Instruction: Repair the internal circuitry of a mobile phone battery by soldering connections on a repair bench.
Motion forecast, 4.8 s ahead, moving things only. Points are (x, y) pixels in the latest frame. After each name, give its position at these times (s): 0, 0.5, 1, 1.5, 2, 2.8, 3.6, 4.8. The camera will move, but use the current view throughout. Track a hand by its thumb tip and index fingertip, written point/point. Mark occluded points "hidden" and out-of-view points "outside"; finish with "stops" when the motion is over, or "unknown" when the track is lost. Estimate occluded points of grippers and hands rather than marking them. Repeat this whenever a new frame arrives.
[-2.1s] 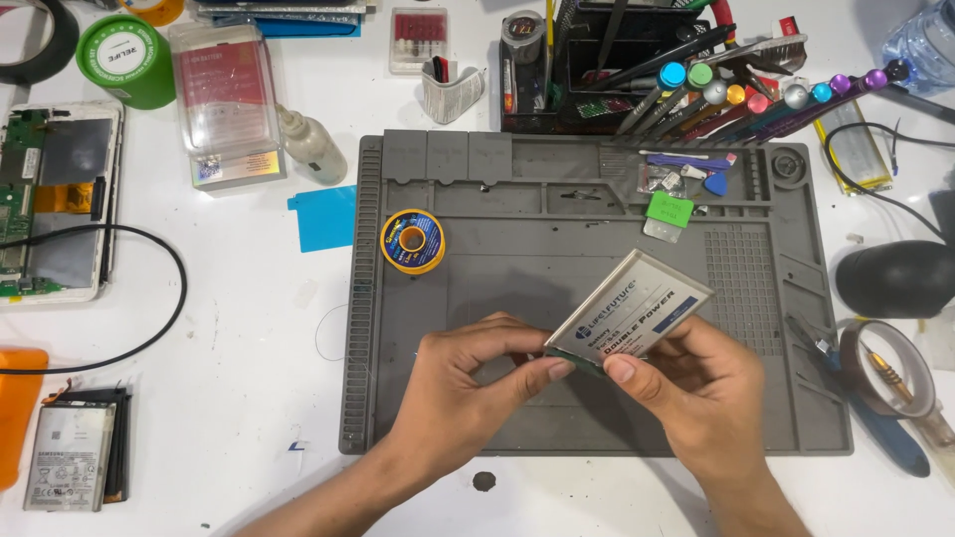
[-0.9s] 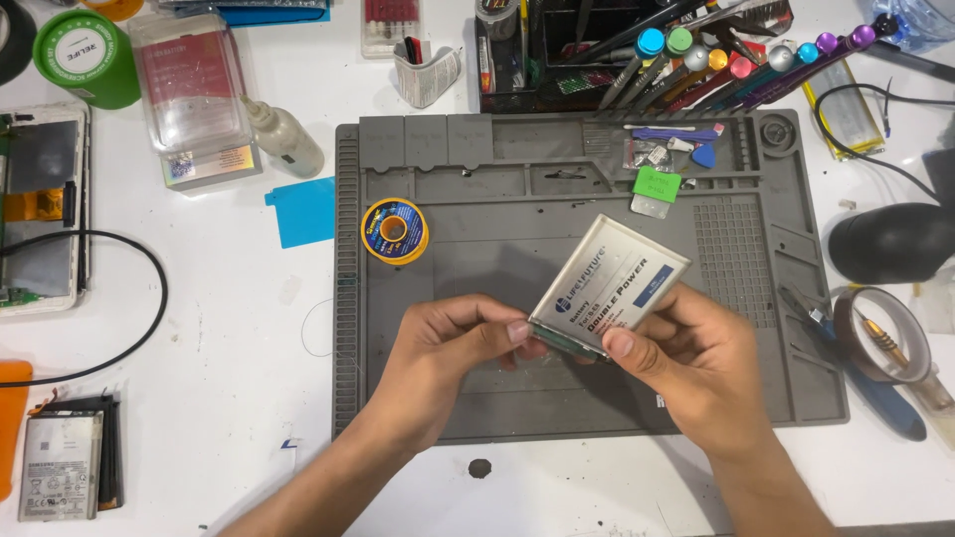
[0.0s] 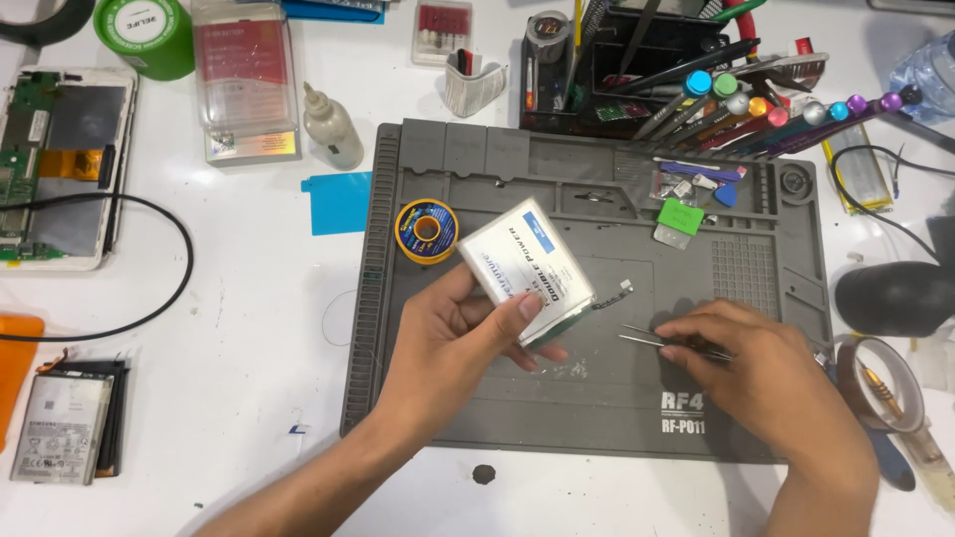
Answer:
white Double Power phone battery: (527, 273) (537, 290) (538, 290) (537, 286) (541, 287) (543, 281) (523, 284) (551, 301)
metal tweezers: (679, 345) (638, 352) (635, 345) (635, 343) (630, 344) (618, 376) (639, 309) (665, 322)
thin green insulating strip: (560, 328) (562, 341) (563, 343) (564, 342) (566, 343) (550, 364) (579, 307) hidden
left hand: (536, 299)/(541, 278) (545, 307)/(553, 294) (550, 315)/(555, 290) (551, 318)/(549, 291) (554, 333)/(539, 311) (544, 320)/(511, 340) (534, 310)/(528, 298) (554, 323)/(561, 294)
right hand: (671, 357)/(659, 337) (643, 357)/(644, 346) (649, 348)/(644, 343) (651, 345)/(645, 341) (652, 349)/(643, 348) (627, 394)/(621, 380) (642, 319)/(642, 311) (669, 329)/(667, 318)

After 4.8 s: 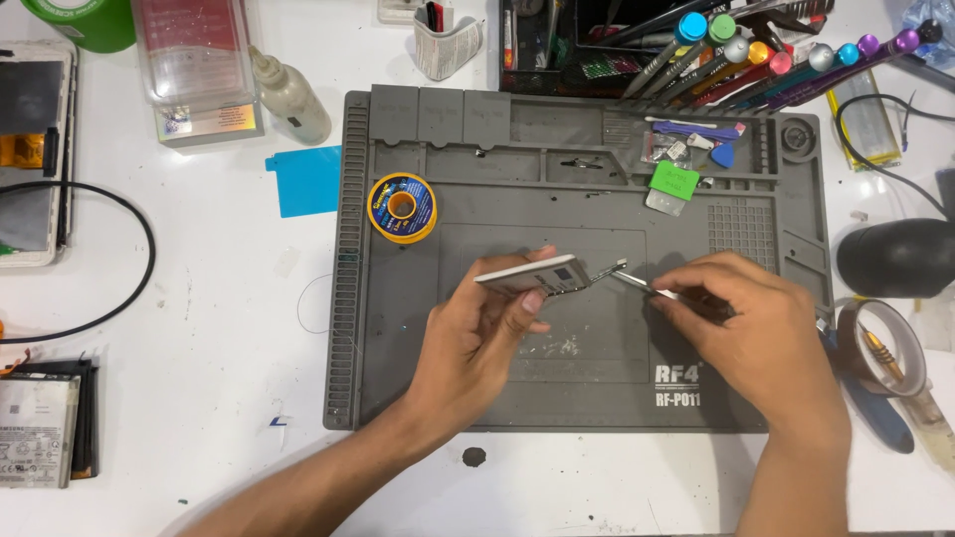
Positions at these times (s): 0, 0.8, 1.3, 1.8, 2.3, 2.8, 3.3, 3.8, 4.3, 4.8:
white Double Power phone battery: (533, 276) (534, 275) (531, 271) (580, 311) (637, 312) (639, 314) (637, 300) (637, 302) (639, 306) (594, 318)
metal tweezers: (657, 292) (626, 307) (636, 299) (708, 300) stops
left hand: (535, 300)/(543, 269) (538, 294)/(541, 255) (530, 291)/(522, 244) (563, 337)/(565, 316) (579, 351)/(578, 354) (583, 361)/(581, 358) (582, 360)/(579, 359) (582, 358)/(578, 360) (578, 358)/(575, 360) (604, 373)/(609, 348)
right hand: (661, 299)/(659, 288) (615, 312)/(615, 301) (643, 303)/(633, 296) (623, 343)/(615, 285) (654, 326)/(658, 345) (664, 327)/(661, 329) (661, 311)/(698, 372) (658, 314)/(686, 367) (662, 315)/(662, 343) (617, 334)/(613, 336)

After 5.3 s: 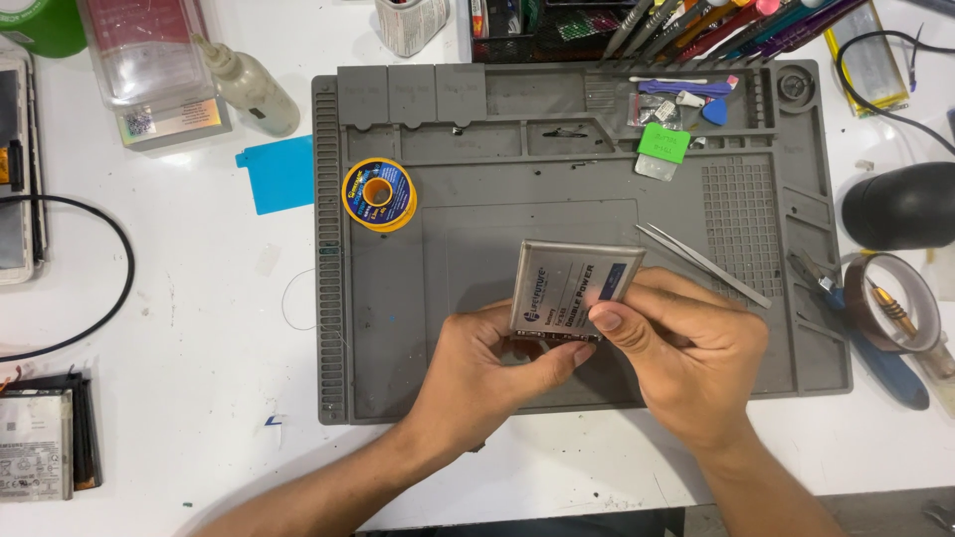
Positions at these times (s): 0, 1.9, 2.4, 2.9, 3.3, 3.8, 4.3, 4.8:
white Double Power phone battery: (573, 291) (538, 317) stops
flux syringe with orange screwdriver plunger: (910, 330) (911, 327) (895, 381) (873, 457) (619, 274) (603, 248) (597, 242) (586, 244)
left hand: (584, 347)/(592, 327) (507, 381)/(518, 396) (575, 471)/(558, 382) (575, 456)/(556, 389) (576, 457)/(559, 389) (576, 450)/(558, 386) stops
right hand: (593, 305)/(601, 332) (927, 355)/(929, 335) unknown

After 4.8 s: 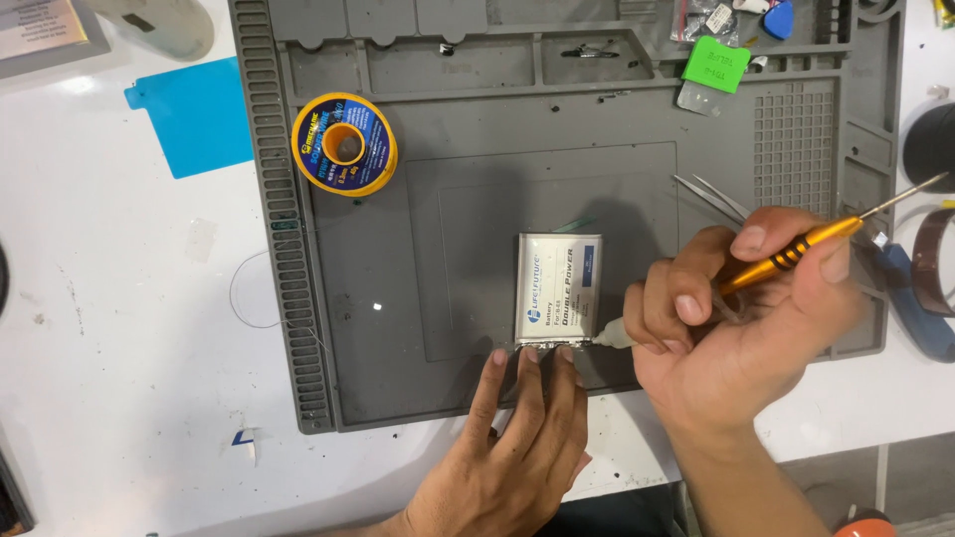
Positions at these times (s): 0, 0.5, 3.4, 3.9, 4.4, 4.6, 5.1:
white Double Power phone battery: (560, 289) (560, 289) (560, 289) (589, 293) (559, 319) (553, 319) (540, 316)
black corded soldering iron: hidden hidden (525, 374) outside outside (759, 471) (681, 449)
left hand: (595, 438)/(573, 371) (594, 440)/(574, 371) outside/(461, 471) (595, 423)/(661, 373) (560, 404)/(565, 263) (556, 379)/(537, 273) (549, 388)/(534, 272)
right hand: (836, 245)/(741, 255) (837, 255)/(737, 262) (758, 466)/outside outside outside (797, 514)/(824, 509) (650, 452)/(673, 459)

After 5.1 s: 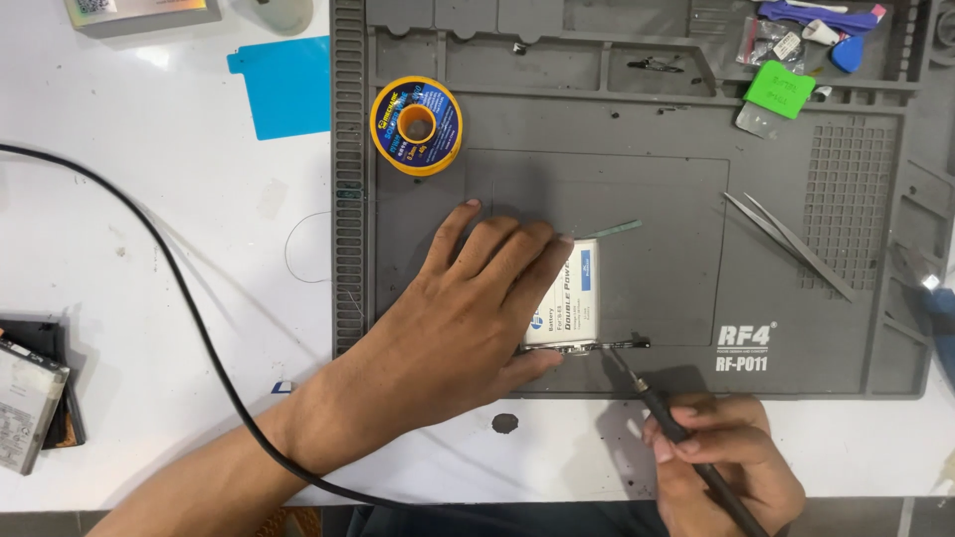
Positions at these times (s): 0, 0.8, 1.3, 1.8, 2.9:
left hand: (560, 360)/(560, 246) (564, 350)/(564, 243) (555, 343)/(575, 252) (536, 359)/(567, 243) (518, 341)/(562, 244)
right hand: (649, 436)/(670, 444) (636, 430)/(646, 445) (638, 430)/(643, 444) (637, 430)/(642, 445) (663, 458)/(667, 446)

